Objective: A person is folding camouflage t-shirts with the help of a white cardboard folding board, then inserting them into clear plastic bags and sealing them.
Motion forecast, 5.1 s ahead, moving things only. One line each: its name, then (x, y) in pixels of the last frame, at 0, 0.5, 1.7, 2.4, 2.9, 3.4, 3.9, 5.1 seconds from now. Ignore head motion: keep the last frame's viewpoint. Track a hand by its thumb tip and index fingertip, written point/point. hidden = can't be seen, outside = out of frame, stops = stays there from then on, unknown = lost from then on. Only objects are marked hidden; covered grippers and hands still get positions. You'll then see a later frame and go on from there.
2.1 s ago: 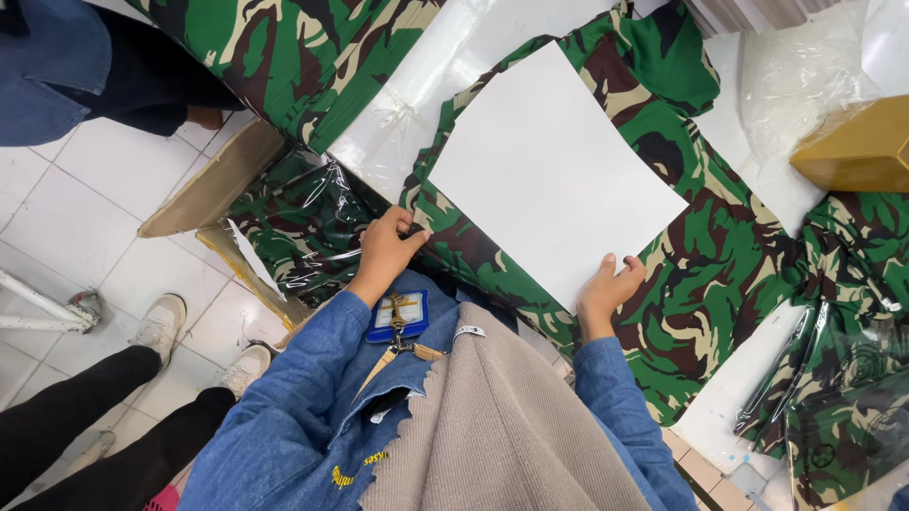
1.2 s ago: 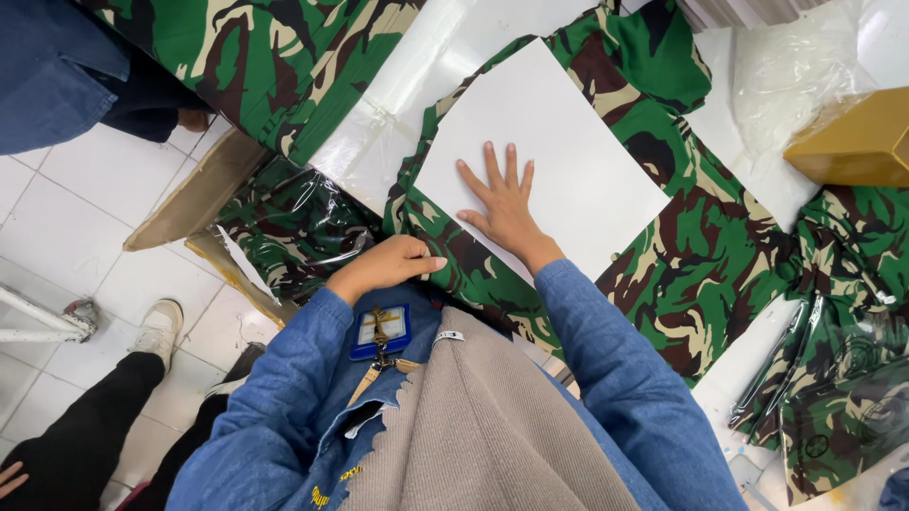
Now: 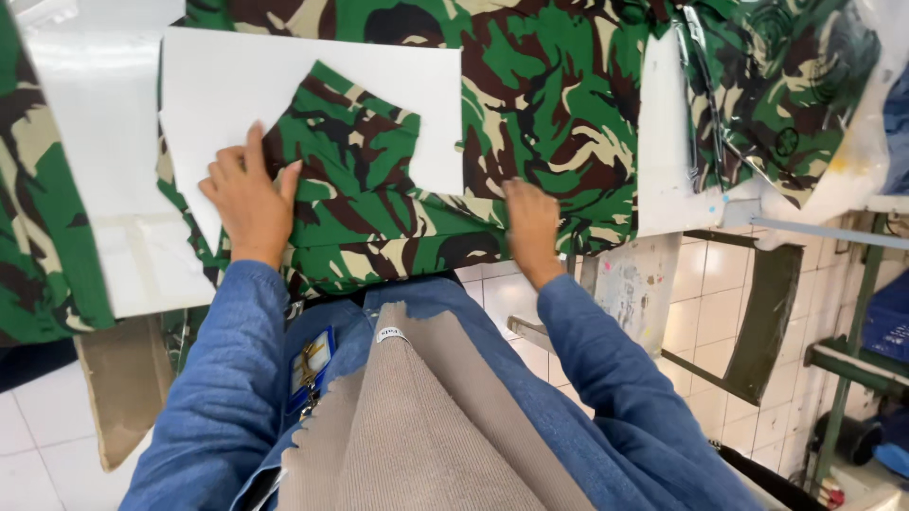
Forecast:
camouflage t-shirt: (426, 199) (429, 171) (422, 140) (402, 126) (394, 117) (376, 118) (393, 148) (391, 147)
white cardboard folding board: (305, 121) (305, 121) (305, 121) (305, 121) (305, 121) (305, 121) (305, 121) (191, 122)
left hand: (301, 165)/(256, 129) (274, 155)/(241, 146) (300, 177)/(257, 66) (229, 56)/(220, 37) (221, 55)/(201, 46) (202, 73)/(189, 63) (164, 52)/(140, 24) (255, 160)/(222, 154)
right hand: (521, 204)/(504, 179) (619, 157)/(625, 167) outside outside outside outside (271, 204)/(277, 154) (320, 95)/(305, 79)

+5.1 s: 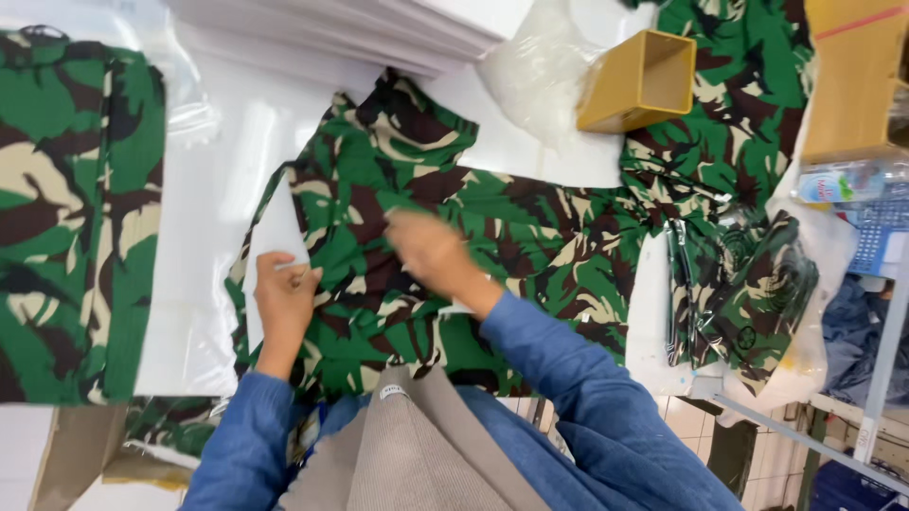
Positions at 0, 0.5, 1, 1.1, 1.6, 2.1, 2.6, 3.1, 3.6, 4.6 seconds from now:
camouflage t-shirt: (433, 284) (428, 274) (424, 294) (422, 286) (415, 299) (415, 314) (417, 320) (451, 293) (454, 293) (440, 298)
white cardboard folding board: (277, 234) (258, 253) (246, 265) (243, 264) (231, 279) (232, 274) (257, 264) (319, 265) stops
small clear plastic clip: hidden hidden (600, 75) (432, 182) (298, 267) (295, 270) (295, 279) (346, 270) stops
left hand: (317, 271)/(291, 262) (310, 278)/(287, 271) (311, 277)/(288, 270) (309, 274)/(286, 267) (311, 274)/(287, 265) (306, 274)/(281, 267) (311, 269)/(284, 260) (328, 262)/(314, 247) (447, 261)/(455, 264) (491, 316)/(507, 281)
right hand: (396, 246)/(387, 230) (620, 64)/(626, 70) (603, 76)/(613, 75) (453, 177)/(452, 166) (321, 259)/(321, 259) (300, 251)/(302, 245) (314, 256)/(311, 262) (440, 290)/(426, 273) (632, 271)/(632, 270) (623, 290)/(626, 291)

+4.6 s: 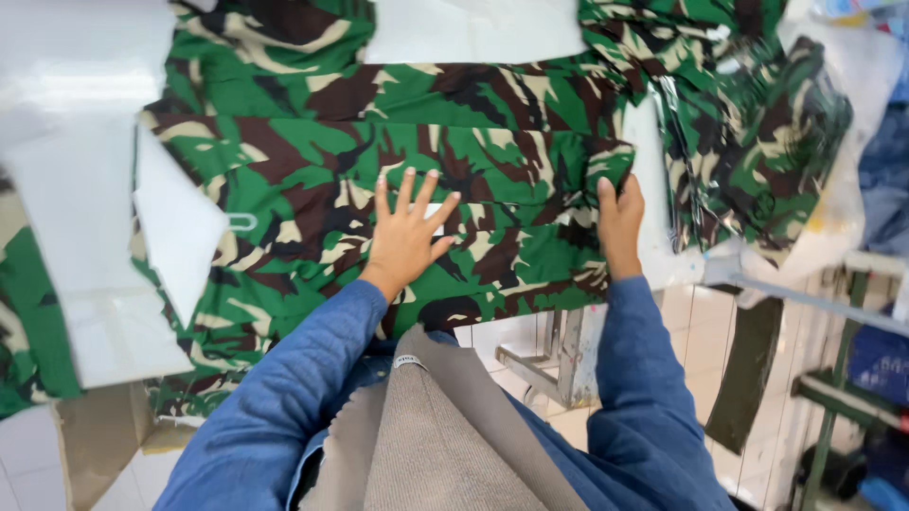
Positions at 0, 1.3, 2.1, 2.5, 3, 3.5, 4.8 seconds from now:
camouflage t-shirt: (391, 227) (367, 237) (374, 227) (372, 222) (381, 225) (373, 217) (380, 221)
white cardboard folding board: (173, 227) (344, 111) (352, 102) (347, 94) (343, 98) (343, 84) (335, 90)
left hand: (451, 236)/(459, 193) (305, 187)/(292, 169) (298, 140)/(288, 136) (272, 128)/(277, 141) (425, 145)/(424, 118) (419, 129)/(418, 134) (422, 126)/(423, 127)
right hand: (602, 178)/(607, 179) (461, 170)/(466, 160) (441, 153)/(462, 149) (445, 128)/(449, 123) (488, 62)/(496, 64) (539, 34)/(526, 25) (424, 108)/(429, 106)

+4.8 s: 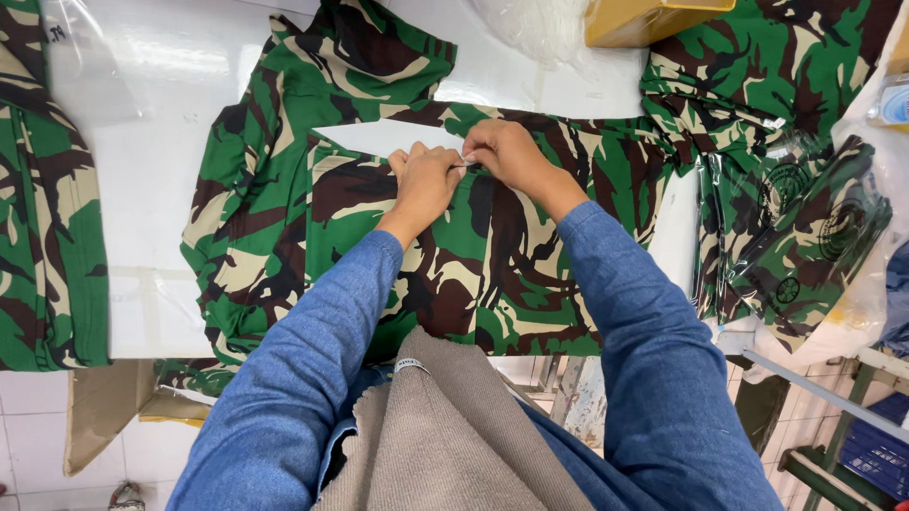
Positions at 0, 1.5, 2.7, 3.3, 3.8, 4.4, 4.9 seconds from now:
camouflage t-shirt: (405, 255) (391, 262) (380, 257) (378, 261) (413, 238) (459, 235) (487, 300)
white cardboard folding board: (386, 138) (415, 146) (454, 149) (420, 141) (428, 129) (471, 114) (398, 296)
small clear plastic clip: hidden hidden (358, 133) (370, 147) (372, 143) hidden hidden
clear plastic bag with printed logo: hidden hidden hidden (71, 18) (110, 33) (123, 49) (285, 151)
left hand: (459, 171)/(460, 171) (377, 173)/(366, 148) (344, 154)/(336, 126) (336, 137)/(324, 107) (132, 79)/(117, 59) (256, 109)/(236, 88) (354, 221)/(348, 171)
right hand: (464, 155)/(469, 155) (521, 87)/(532, 80) (348, 134)/(343, 133) (361, 149)/(353, 140) (520, 167)/(525, 157) (532, 189)/(538, 165) (454, 240)/(443, 226)

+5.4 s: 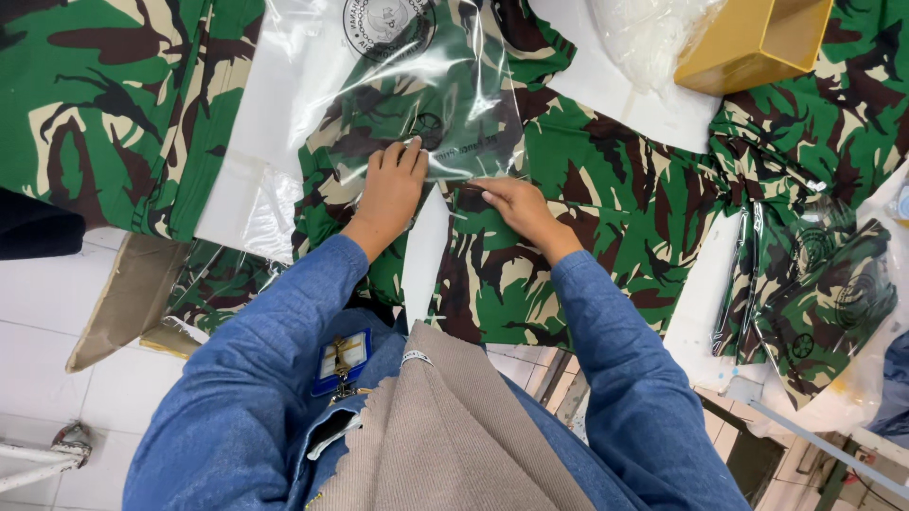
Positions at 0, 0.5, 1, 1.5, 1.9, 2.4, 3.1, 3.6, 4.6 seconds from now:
camouflage t-shirt: (518, 270) (533, 253) (525, 235) (478, 236) (431, 244) (484, 240) (515, 230) (539, 185) (544, 205)
white cardboard folding board: (425, 255) (433, 224) (445, 156) (426, 148) (437, 129) (536, 141) (542, 116) hidden hidden
clear plastic bag with printed logo: (412, 78) (404, 88) (407, 75) (384, 77) (444, 86) (496, 212) (517, 215) (534, 193) (542, 216)
left hand: (411, 184)/(425, 156) (374, 198)/(354, 158) (389, 187)/(378, 151) (409, 202)/(370, 202) (347, 164)/(353, 155) (390, 310)/(385, 271) (428, 290)/(420, 242) (442, 263)/(436, 255) (452, 283)/(455, 269)
right hand: (482, 195)/(470, 185) (461, 291)/(457, 238) (482, 257)/(473, 234) (504, 128)/(511, 118) (522, 199)/(519, 199) (527, 327)/(530, 317) (545, 314)/(546, 307) (572, 280)/(571, 281) (458, 327)/(469, 323)

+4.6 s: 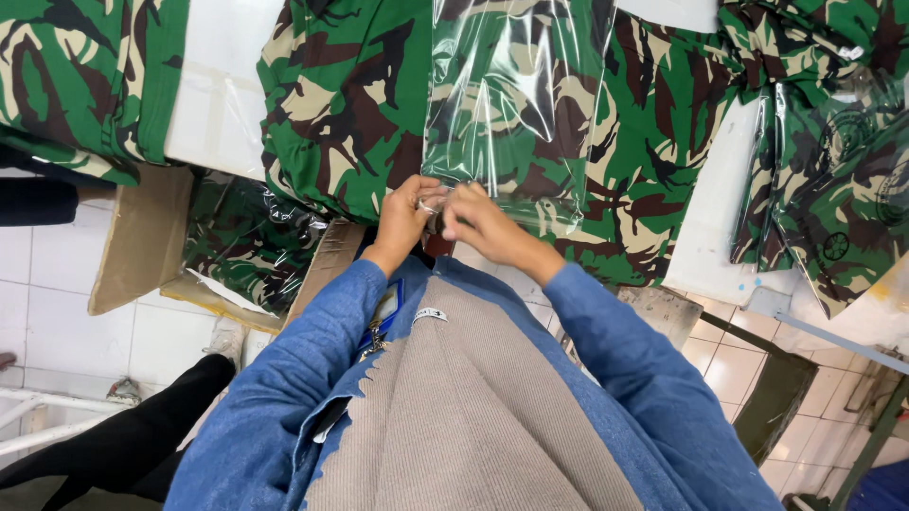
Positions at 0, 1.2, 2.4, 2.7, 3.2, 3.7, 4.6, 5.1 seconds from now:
camouflage t-shirt: (518, 92) (529, 60) (226, 327) (216, 249) (185, 240) stops
clear plastic bag with printed logo: (518, 106) (527, 70) (226, 327) (216, 249) (185, 240) stops
white cardboard folding board: hidden hidden outside outside outside outside (528, 197) (428, 88)
camouflage t-shirt: (412, 114) (412, 114) (412, 114) (412, 114) (412, 114) (412, 114) (485, 78) (515, 123)
left hand: (440, 202)/(441, 186) (479, 157)/(482, 122) (211, 352)/(188, 357) (264, 184)/(267, 219) outside outside outside (261, 26)/(255, 16)
right hand: (444, 239)/(456, 237) (498, 186)/(501, 156) (497, 150)/(506, 106) outside outside outside (623, 194)/(633, 180) (541, 99)/(551, 85)

